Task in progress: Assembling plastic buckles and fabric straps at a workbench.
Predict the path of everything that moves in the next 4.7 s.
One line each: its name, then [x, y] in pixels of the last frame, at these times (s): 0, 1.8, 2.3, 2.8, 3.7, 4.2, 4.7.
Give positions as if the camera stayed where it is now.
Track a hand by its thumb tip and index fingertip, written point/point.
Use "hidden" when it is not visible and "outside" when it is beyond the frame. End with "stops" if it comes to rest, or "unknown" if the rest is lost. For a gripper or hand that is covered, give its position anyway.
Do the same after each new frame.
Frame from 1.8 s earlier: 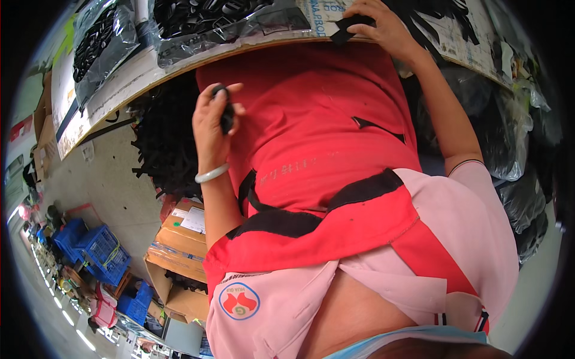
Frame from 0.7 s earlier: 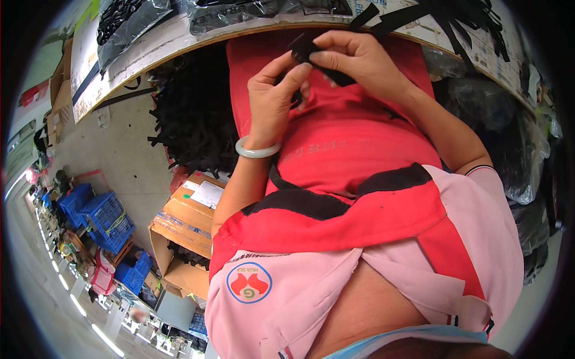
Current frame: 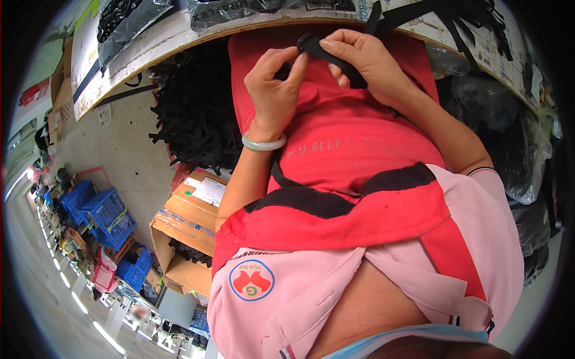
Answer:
black fabric strap: [350, 72] [304, 66] [215, 105] hidden hidden hidden hidden
black fabric strap: hidden hidden [414, 9] [396, 22] [339, 78] [346, 77] [315, 68]
handful of black plastic buckles: [283, 72] [283, 90] [164, 162] [275, 86] [289, 91] stops
black plastic buckle: [305, 43] [300, 64] hidden hidden hidden hidden hidden
black plastic buckle: hidden hidden hidden [280, 62] [296, 65] [302, 66] [294, 60]
left hand: [305, 58]/[301, 52] [292, 64]/[294, 57] [145, 147]/[148, 137] [279, 65]/[282, 55] [288, 65]/[300, 57] stops
right hand: [327, 44]/[324, 52] [306, 58]/[309, 69] [377, 32]/[375, 24] [401, 24]/[402, 12] [311, 56]/[312, 67] [312, 57]/[303, 56] [314, 50]/[316, 48]

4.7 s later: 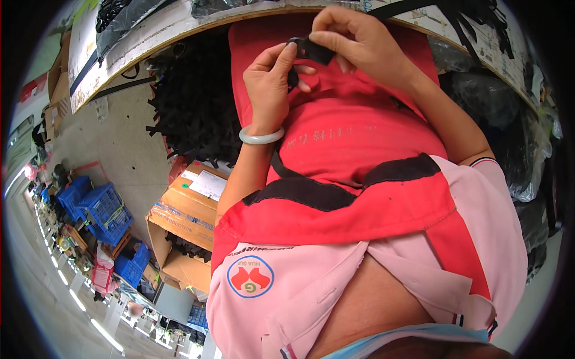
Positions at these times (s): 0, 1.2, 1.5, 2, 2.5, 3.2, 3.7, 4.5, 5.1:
black fabric strap: [322, 54] [297, 74] [219, 83] hidden hidden hidden hidden hidden hidden
black fabric strap: [400, 8] [400, 8] [394, 16] [325, 66] [313, 70] [328, 74] [324, 68] [307, 58] [275, 66]
handful of black plastic buckles: [293, 78] [248, 97] [171, 144] [270, 83] [283, 80] [279, 65] [275, 67] hidden hidden
black plastic buckle: [298, 47] [287, 87] [179, 103] hidden hidden hidden hidden hidden hidden
black plastic buckle: hidden hidden hidden [275, 57] [283, 46] [288, 52] [286, 44] [294, 43] [235, 108]
left hand: [292, 48]/[300, 47] [273, 91]/[278, 84] [159, 138]/[157, 127] [272, 62]/[275, 51] [283, 52]/[288, 49] [292, 60]/[290, 50] [292, 58]/[290, 53] [288, 46]/[289, 37] [220, 106]/[224, 105]
right hand: [321, 36]/[322, 34] [318, 26]/[316, 33] [397, 20]/[388, 4] [302, 53]/[293, 47] [296, 49]/[295, 54] [304, 51]/[308, 60] [301, 43]/[299, 48] [309, 51]/[325, 60] [336, 14]/[337, 20]

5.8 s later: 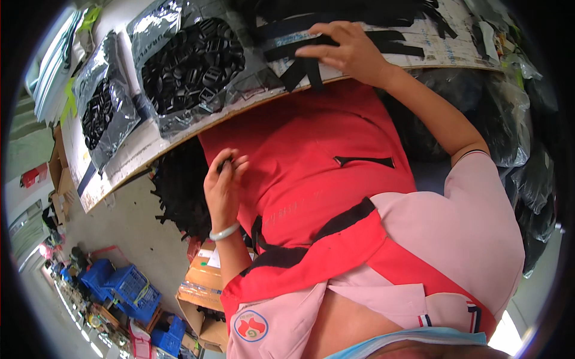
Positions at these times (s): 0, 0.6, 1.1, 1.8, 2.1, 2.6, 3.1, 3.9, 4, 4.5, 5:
black fabric strap: [310, 45] [299, 155] [302, 162] [273, 149] [271, 143] [257, 174] hidden hidden hidden hidden hidden
handful of black plastic buckles: hidden hidden hidden hidden hidden hidden hidden [173, 76] [167, 71] [177, 79] [260, 141]
black plastic buckle: [225, 166] [254, 127] [251, 129] [245, 130] [255, 128] [212, 180] hidden hidden hidden hidden hidden
left hand: [227, 165]/[228, 150] [256, 136]/[259, 127] [256, 137]/[252, 129] [248, 134]/[245, 125] [252, 138]/[247, 128] [206, 186]/[204, 176] [183, 151]/[170, 145] [165, 54]/[168, 53] [156, 58]/[167, 55] [171, 66]/[182, 69] [244, 120]/[267, 115]
right hand: [326, 58]/[304, 50] [268, 136]/[278, 145] [264, 125]/[262, 141] [265, 127]/[270, 127] [263, 134]/[276, 141] [261, 109]/[266, 106] [271, 133]/[274, 131] [280, 134]/[280, 131] [279, 136]/[279, 133] [267, 121]/[269, 122] [268, 108]/[269, 110]

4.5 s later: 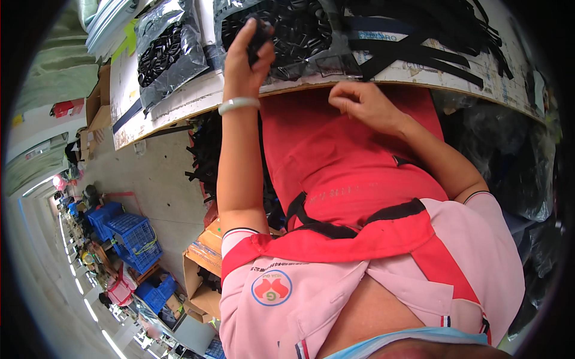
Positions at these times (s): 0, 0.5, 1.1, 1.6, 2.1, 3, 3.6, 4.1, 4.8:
black fabric strap: hidden hidden [367, 67] [376, 121] [374, 129] [352, 118] [343, 120] [266, 155] hidden
handful of black plastic buckles: [259, 39] [324, 118] [325, 127] [334, 131] [334, 125] [325, 129] [325, 135] [204, 206] [309, 159]
black plastic buckle: hidden [332, 90] [333, 102] [335, 95] [333, 92] [330, 99] [335, 111] [214, 178] hidden
left hand: [256, 26]/[265, 31] [315, 94]/[336, 97] [322, 105]/[336, 111] [336, 106]/[342, 103] [336, 104]/[333, 94] [327, 103]/[326, 95] [329, 115]/[329, 106] [203, 190]/[197, 183] [315, 138]/[315, 120]
right hand: [335, 102]/[335, 104] [342, 89]/[340, 92] [375, 58]/[376, 49] [356, 99]/[356, 107] [353, 92]/[349, 101] [347, 102]/[348, 96] [343, 104]/[340, 112] [306, 116]/[301, 115] [329, 120]/[328, 128]

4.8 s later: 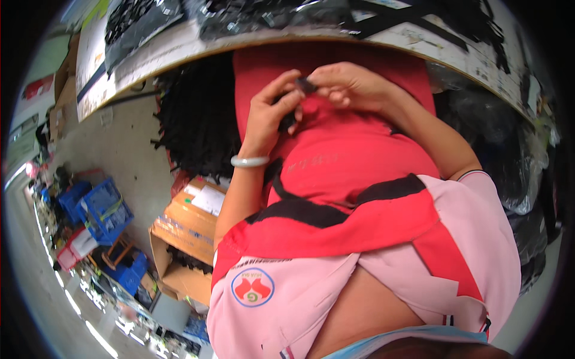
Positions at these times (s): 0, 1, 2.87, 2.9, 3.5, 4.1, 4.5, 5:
black fabric strap: [422, 27] [369, 85] [241, 109] [229, 107] hidden hidden hidden hidden
black fabric strap: hidden hidden hidden hidden [380, 26] [351, 99] [363, 100] [354, 98]
handful of black plastic buckles: [288, 118] [311, 87] [184, 165] [172, 168] [298, 102] [311, 104] [294, 86] [293, 84]
black plastic buckle: [305, 86] [320, 50] [182, 139] [165, 142] hidden hidden hidden hidden
left hand: [297, 96]/[298, 76] [318, 59]/[320, 56] [182, 137]/[183, 128] [157, 144]/[157, 134] [312, 92]/[289, 41] [319, 77]/[321, 72] [314, 78]/[315, 76] [311, 79]/[307, 72]
right hand: [315, 76]/[313, 86] [342, 56]/[348, 59] [357, 43]/[354, 37] [368, 38]/[365, 28] [393, 27]/[391, 11] [325, 64]/[319, 64] [333, 72]/[335, 78] [322, 64]/[319, 62]

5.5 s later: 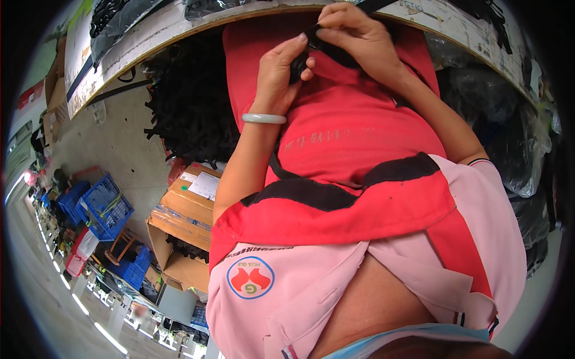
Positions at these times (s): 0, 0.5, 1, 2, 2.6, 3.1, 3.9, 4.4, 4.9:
black fabric strap: [340, 56] [321, 50] [307, 51] hidden hidden hidden hidden hidden hidden
black fabric strap: [376, 4] [376, 4] [376, 4] [342, 67] [335, 65] [329, 62] [308, 39] [309, 55] [196, 84]
handful of black plastic buckles: [298, 66] [300, 64] [284, 83] [290, 85] [289, 71] [276, 62] [288, 69] [291, 73] [159, 145]
black plastic buckle: [312, 36] [308, 33] [307, 60] hidden hidden hidden hidden hidden hidden
black plastic buckle: hidden hidden hidden [293, 48] [289, 40] [288, 37] [293, 37] [306, 41] hidden
left hand: [298, 36]/[309, 41] [302, 37]/[305, 32] [295, 52]/[303, 50] [303, 63]/[301, 61] [296, 50]/[297, 41] [292, 49]/[288, 42] [288, 42]/[297, 38] [294, 47]/[297, 40] [149, 131]/[149, 124]
right hand: [324, 33]/[321, 27] [322, 39]/[326, 30] [308, 24]/[309, 31] [304, 46]/[300, 45] [309, 41]/[313, 51] [303, 32]/[295, 24] [314, 39]/[311, 35] [313, 40]/[319, 51] outside

